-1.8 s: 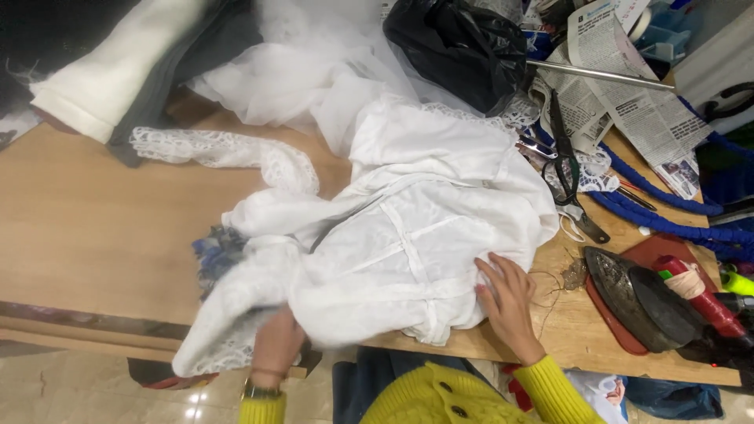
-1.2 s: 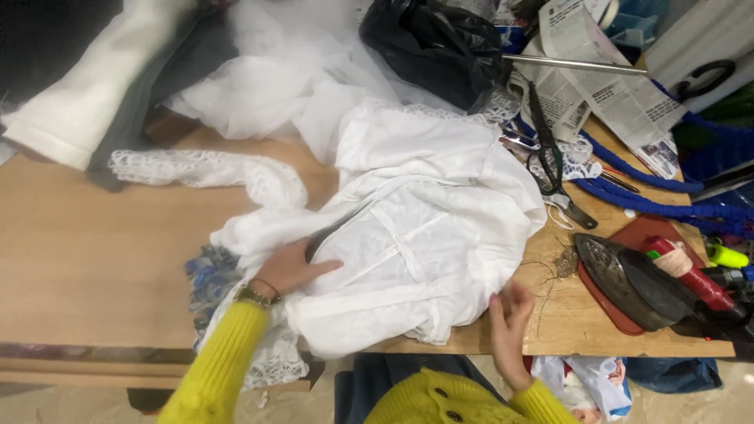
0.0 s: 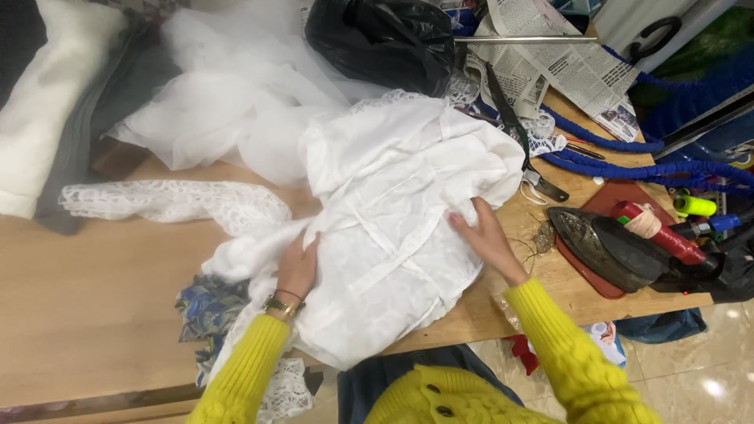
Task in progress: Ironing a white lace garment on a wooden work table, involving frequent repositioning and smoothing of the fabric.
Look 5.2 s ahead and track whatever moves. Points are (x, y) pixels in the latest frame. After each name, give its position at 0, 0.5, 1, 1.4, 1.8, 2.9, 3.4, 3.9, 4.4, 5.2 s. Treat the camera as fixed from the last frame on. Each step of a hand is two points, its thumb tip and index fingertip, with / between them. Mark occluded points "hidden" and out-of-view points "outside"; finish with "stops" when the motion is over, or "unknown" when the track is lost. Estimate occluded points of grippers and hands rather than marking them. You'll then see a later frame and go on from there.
left hand: (320, 227)/(309, 226) (340, 215)/(324, 219) (348, 229)/(326, 214) (345, 239)/(327, 215) (431, 287)/(420, 248) (435, 307)/(442, 273) (438, 302)/(440, 272) (374, 222)/(344, 209) (361, 204)/(339, 197) (364, 203)/(338, 195)
right hand: (452, 216)/(462, 210) (454, 221)/(448, 221) (439, 199)/(449, 181) (472, 239)/(470, 229) (447, 275)/(447, 264) (450, 287)/(457, 277) (471, 267)/(482, 246) (465, 224)/(461, 232) (445, 216)/(440, 216) (452, 282)/(455, 273)

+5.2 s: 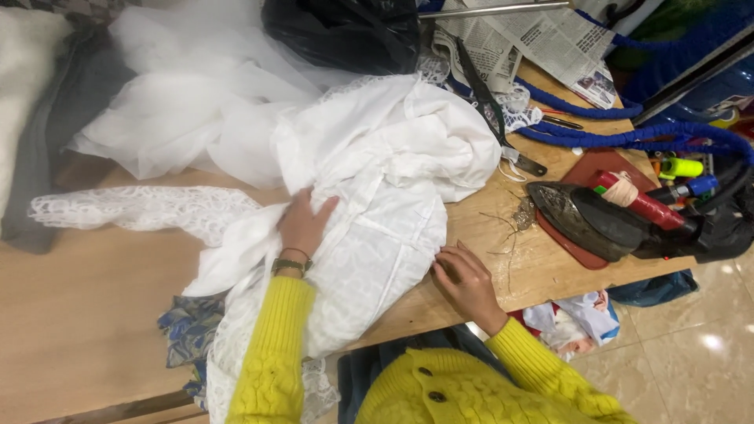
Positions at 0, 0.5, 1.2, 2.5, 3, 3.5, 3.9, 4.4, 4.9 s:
left hand: (338, 193)/(313, 187) (354, 199)/(314, 192) (353, 187)/(315, 185) (432, 298)/(418, 251) (437, 300)/(425, 255) (436, 259)/(424, 249) (437, 245)/(428, 224) (433, 259)/(422, 229) (422, 287)/(416, 242)
right hand: (434, 266)/(436, 257) (438, 265)/(439, 254) (442, 242)/(443, 231) (420, 251)/(421, 244) (432, 256)/(435, 242) (439, 265)/(440, 257) (438, 258)/(443, 231) (447, 248)/(442, 225) (439, 278)/(435, 234)

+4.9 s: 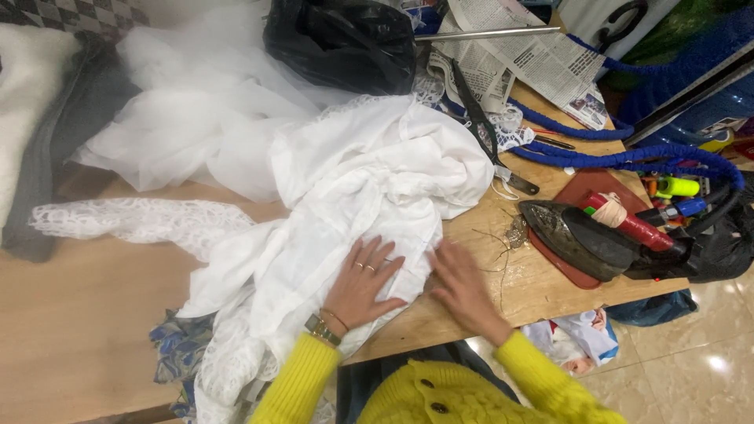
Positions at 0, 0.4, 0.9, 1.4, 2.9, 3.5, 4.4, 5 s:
white lace garment: (349, 230) (344, 231) (344, 231) (344, 231) (345, 237) (351, 234) (343, 248) (345, 253)
steam iron with red handle: (591, 236) (591, 237) (524, 289) (463, 310) (472, 320) (561, 279) (587, 246) (587, 246)
left hand: (410, 304)/(404, 259) (406, 312)/(401, 266) (404, 310)/(400, 266) (361, 260)/(359, 236) (329, 221)/(317, 221) (331, 251)/(309, 229) (296, 346)/(280, 346) (293, 370)/(225, 340)
right hand: (427, 295)/(425, 251) (583, 217)/(590, 196) (524, 282)/(530, 258) (450, 300)/(465, 278) (458, 307)/(479, 287) (553, 248)/(568, 247) (428, 249)/(421, 226) (433, 229)/(435, 202)

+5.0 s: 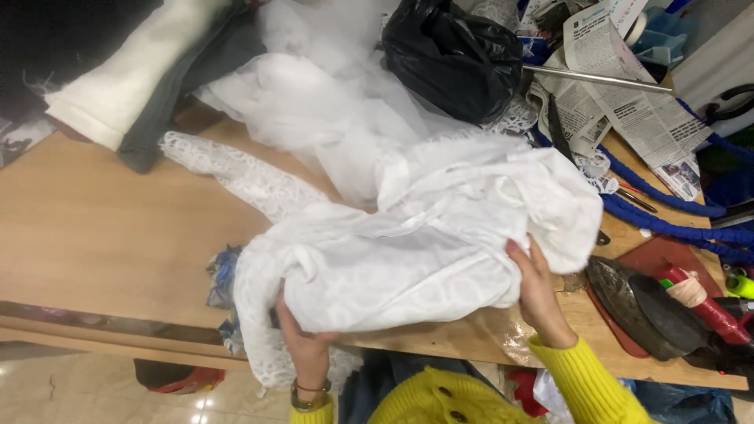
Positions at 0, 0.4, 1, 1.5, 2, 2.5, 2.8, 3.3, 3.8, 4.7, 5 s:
white lace garment: (412, 241) (424, 220) (421, 216) (398, 233) (382, 245) (389, 254) (379, 255) (364, 238) (400, 249) (384, 247) (389, 248)
left hand: (338, 331)/(283, 286) (318, 232)/(307, 239) (304, 226)/(278, 222) (334, 247)/(315, 239) (305, 217)/(306, 223) (361, 248)/(349, 255) (352, 239)/(351, 241) (343, 222)/(344, 222) (391, 246)/(374, 249) (362, 298)/(341, 265) (343, 236)/(329, 229)
right hand: (509, 242)/(510, 220) (464, 212)/(493, 184) (458, 207)/(463, 200) (414, 270)/(440, 231) (391, 373)/(366, 324) (432, 224)/(419, 182) (435, 250)/(425, 230) (393, 343)/(395, 341) (463, 337)/(456, 344) (471, 165)/(471, 172) (479, 170)/(475, 164)

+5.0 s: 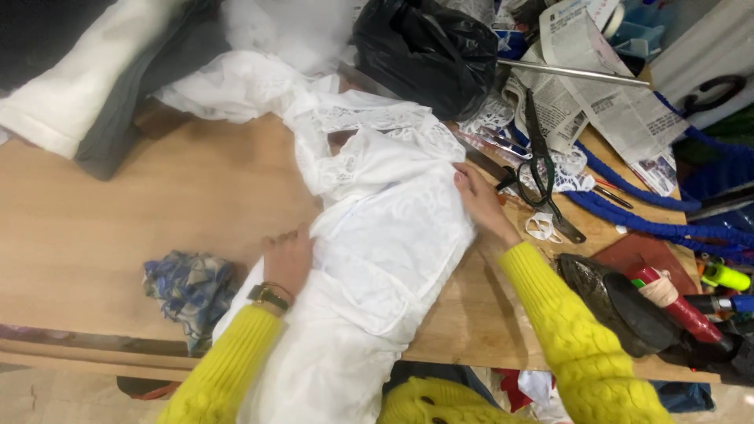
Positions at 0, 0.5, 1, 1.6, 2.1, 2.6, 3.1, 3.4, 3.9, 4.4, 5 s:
white lace garment: (365, 253) (331, 262) (330, 265) (344, 264) (344, 256) (348, 256) (345, 254) (347, 254) (343, 255) (336, 263) (336, 263)
steam iron with red handle: (633, 304) (633, 304) (633, 304) (633, 304) (633, 304) (633, 304) (633, 304) (633, 304) (633, 304) (634, 307) (535, 301)
left hand: (319, 241)/(304, 235) (307, 203)/(300, 189) (372, 237)/(373, 228) (376, 240)/(356, 216) (392, 235)/(369, 214) (421, 230)/(415, 214) (422, 233)/(410, 215) (412, 227)/(408, 216) (432, 264)/(434, 234) (428, 274)/(437, 251) (436, 299)/(432, 245)
right hand: (454, 172)/(451, 166) (442, 255)/(450, 252) (460, 240)/(453, 248) (491, 250)/(484, 240) (476, 240)/(467, 224) (467, 277)/(469, 267) (459, 265)/(465, 265) (473, 272)/(476, 257) (437, 279)/(452, 232) (628, 286)/(637, 261) (536, 288)/(541, 271)

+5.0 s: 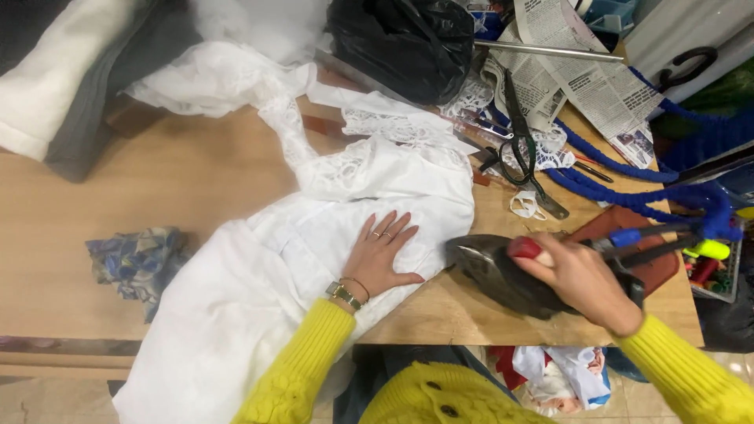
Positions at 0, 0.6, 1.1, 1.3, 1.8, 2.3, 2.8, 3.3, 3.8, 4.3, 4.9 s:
white lace garment: (330, 250) (330, 250) (330, 250) (330, 250) (330, 250) (330, 250) (330, 250) (330, 250) (323, 257) (352, 234) (358, 242)
steam iron with red handle: (521, 273) (469, 279) (428, 305) (445, 297) (506, 293) (497, 276) (574, 279) (603, 265) stops
left hand: (425, 280)/(417, 227) (342, 260)/(336, 233) (327, 262)/(322, 233) (326, 262)/(323, 233) (326, 264)/(321, 233) (325, 264)/(321, 234) (324, 272)/(314, 241) (342, 314)/(335, 285) (341, 316)/(332, 288) (431, 289)/(404, 262) (360, 282)/(339, 255)
right hand: (521, 260)/(525, 244) (462, 287)/(468, 260) (414, 337)/(421, 300) (434, 328)/(441, 293) (500, 298)/(511, 264) (489, 279)/(501, 254) (579, 251)/(594, 252) (605, 226)/(627, 206) (431, 224)/(443, 206) (415, 148)/(408, 139) (400, 291)/(407, 246)

